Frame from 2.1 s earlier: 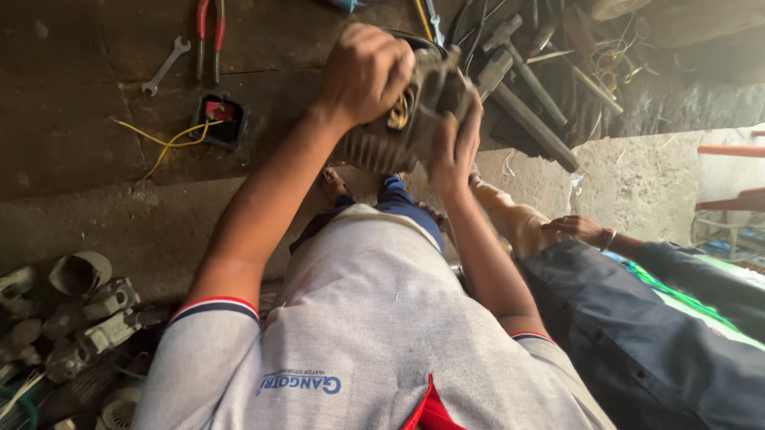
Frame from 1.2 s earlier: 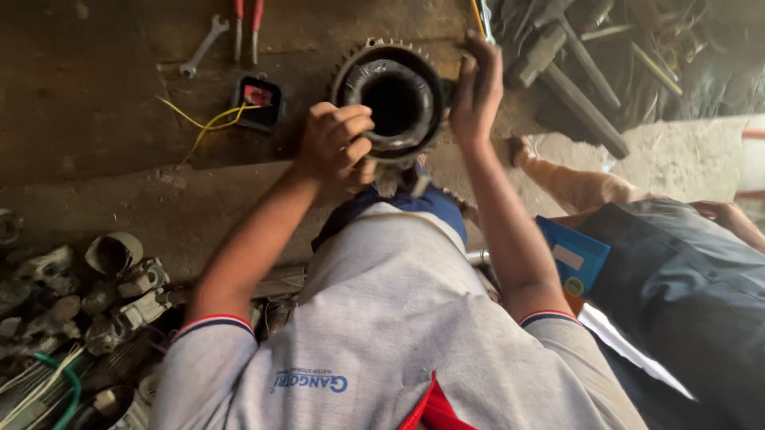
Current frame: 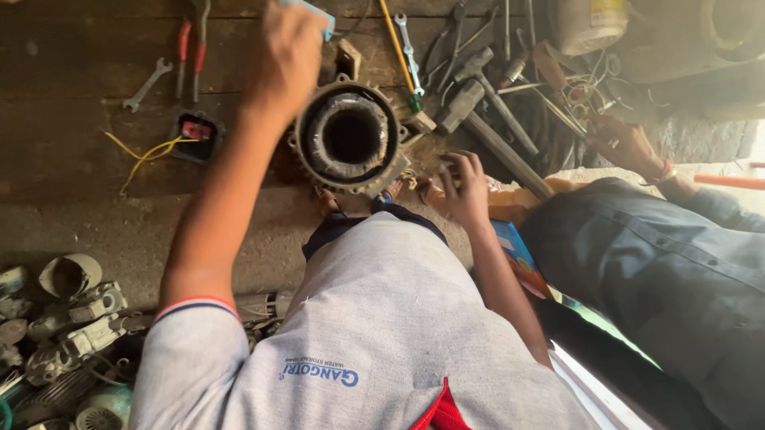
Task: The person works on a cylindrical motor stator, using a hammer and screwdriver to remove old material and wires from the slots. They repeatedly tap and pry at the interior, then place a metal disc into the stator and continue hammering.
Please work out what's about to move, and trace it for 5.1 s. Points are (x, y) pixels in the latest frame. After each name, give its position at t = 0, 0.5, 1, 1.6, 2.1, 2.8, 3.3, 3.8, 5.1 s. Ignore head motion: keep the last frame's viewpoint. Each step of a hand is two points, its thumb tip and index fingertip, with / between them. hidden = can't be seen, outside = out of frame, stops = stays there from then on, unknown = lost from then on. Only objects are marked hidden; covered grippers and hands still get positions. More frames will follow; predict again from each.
blue cylindrical capacitor: (308, 18) (268, 35) (216, 85) (153, 145) (158, 118) stops
small hammer: (494, 98) (494, 98) (494, 98) (418, 121) (415, 118) (235, 170) (284, 157) (267, 186) (230, 169)
left hand: (320, 61)/(324, 55) (290, 59)/(290, 47) unknown
right hand: (442, 167)/(444, 155) (442, 159)/(444, 142) (465, 128)/(479, 112) (464, 126)/(479, 115) (471, 112)/(480, 109) (426, 157)/(422, 158) (417, 154)/(419, 152) (421, 180)/(431, 173) (428, 151)/(437, 136)

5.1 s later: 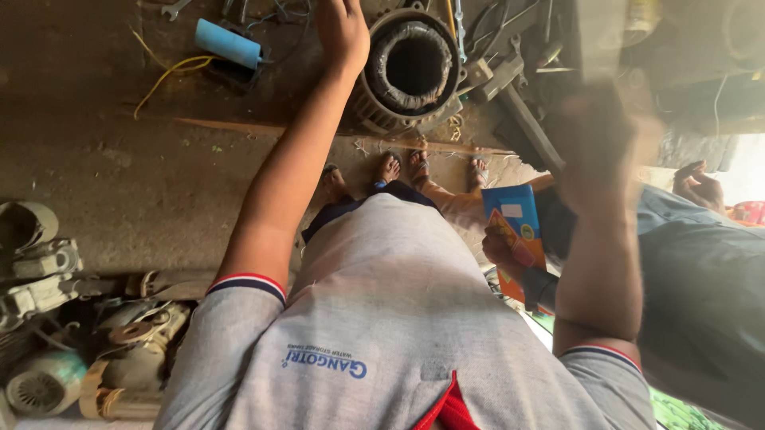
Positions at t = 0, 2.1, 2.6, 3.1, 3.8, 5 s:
cylindrical motor stator: (409, 72) (409, 72) (409, 72) (409, 72) (443, 37) (431, 37)
small hammer: (600, 36) (561, 74) (557, 67) (553, 88) (557, 46) hidden
right hand: (543, 117)/(555, 103) (554, 157)/(561, 152) (535, 157)/(539, 150) (533, 141)/(538, 146) (563, 92)/(573, 77) outside

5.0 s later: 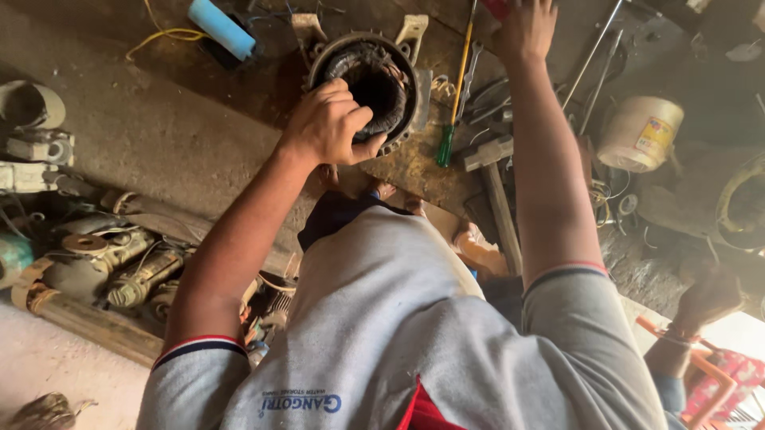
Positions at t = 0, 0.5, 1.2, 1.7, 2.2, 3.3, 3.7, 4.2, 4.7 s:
cylindrical motor stator: (365, 93) (364, 84) (364, 93) (357, 84) (353, 74) (380, 102) stops
red-handled screwdriver: (494, 7) (441, 164) (404, 163) (407, 153) (407, 134) (435, 179) (461, 128) (447, 131) (419, 163)
left hand: (386, 134)/(359, 122) (394, 127)/(365, 126) (369, 21)/(365, 17) (377, 20)/(372, 15) (374, 13)/(369, 16) (431, 88)/(409, 71) (435, 84)/(419, 75) (390, 74)/(388, 66) (405, 75)/(413, 52)
right hand: (511, 17)/outside (467, 190)/(489, 155) (429, 211)/(439, 183) (429, 210)/(434, 175) (420, 190)/(429, 155) (434, 207)/(450, 182) (444, 152)/(471, 130) (443, 138)/(458, 115) (421, 133)/(432, 120)

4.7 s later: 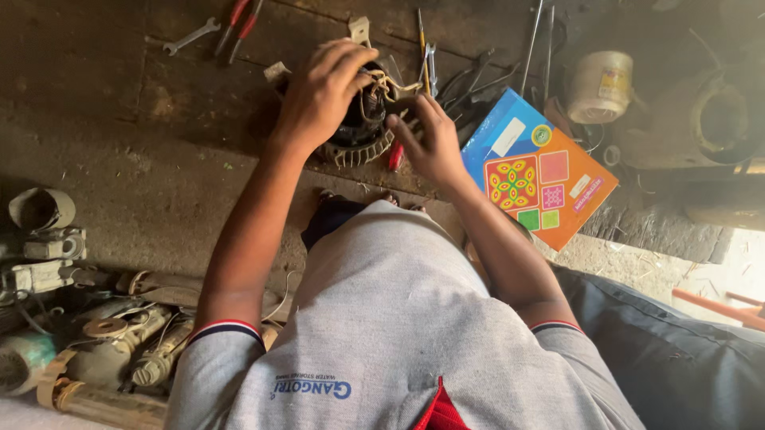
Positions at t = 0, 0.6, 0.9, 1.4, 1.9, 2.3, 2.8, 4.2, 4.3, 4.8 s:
red-handled screwdriver: (397, 149) (397, 149) (397, 149) (397, 149) (397, 149) (397, 149) (397, 149) (397, 149) (397, 149) (452, 96)
loose yellowish wire scrap: hidden hidden hidden hidden (445, 118) (196, 30) hidden hidden hidden hidden
left hand: (367, 75)/(368, 53) (234, 17)/(254, 48) (347, 116)/(334, 119) (258, 110)/(268, 117) (364, 159)/(348, 108) (192, 84)/(214, 96) (236, 46)/(202, 8) (424, 102)/(433, 72) (428, 57)/(426, 34) (376, 81)/(381, 66)
right hand: (394, 122)/(401, 109) (423, 178)/(427, 173) (433, 165)/(446, 137) (527, 25)/(513, 31) (449, 93)/(425, 114) (442, 139)/(457, 108) (425, 152)/(438, 125) (454, 119)/(463, 108) (457, 119)/(460, 102) (436, 125)/(436, 126)

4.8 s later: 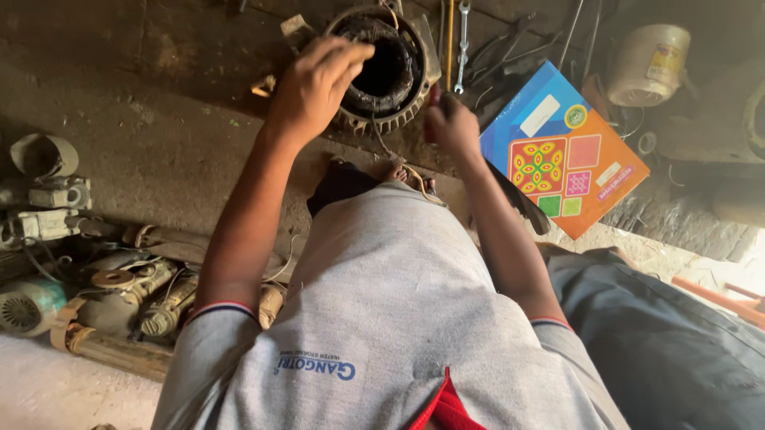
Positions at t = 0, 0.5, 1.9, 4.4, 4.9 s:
red-handled screwdriver: (434, 93) (429, 127) (395, 168) (379, 136) (368, 134)
left hand: (363, 63)/(369, 47) (345, 65)/(344, 43) (346, 6)/(342, 0) unknown
right hand: (435, 110)/(436, 111) (460, 171)/(469, 137) (425, 212)/(426, 183) (392, 181)/(393, 141) (388, 187)/(389, 149)

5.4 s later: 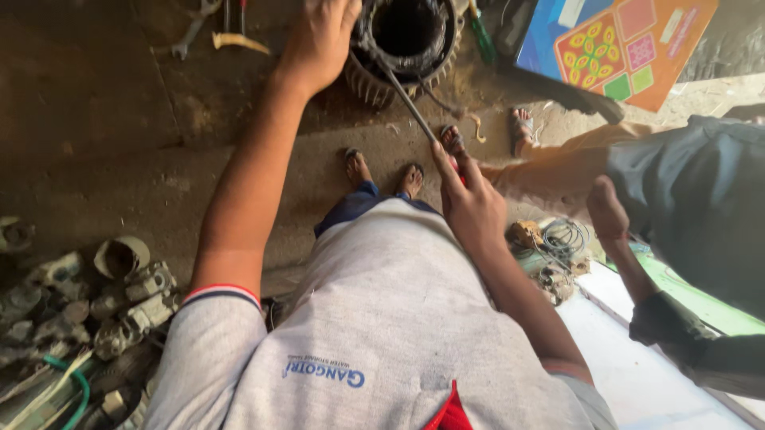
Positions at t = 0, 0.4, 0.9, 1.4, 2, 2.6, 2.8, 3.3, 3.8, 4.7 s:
red-handled screwdriver: (426, 129) (431, 114) (542, 152) (585, 119) (593, 27) (518, 51) stops
left hand: outside (374, 41)/(379, 16) (410, 73)/(404, 73) (393, 89)/(381, 93) (392, 63)/(389, 35) (443, 53)/(434, 53) (405, 34)/(394, 36) (426, 46)/(410, 26) outside outside/(420, 8)
right hand: (448, 177)/(437, 147) (442, 158)/(438, 129) (541, 201)/(547, 169) (574, 163)/(580, 129) (575, 80)/(578, 41) (494, 57)/(491, 16) outside outside outside (503, 17)/outside

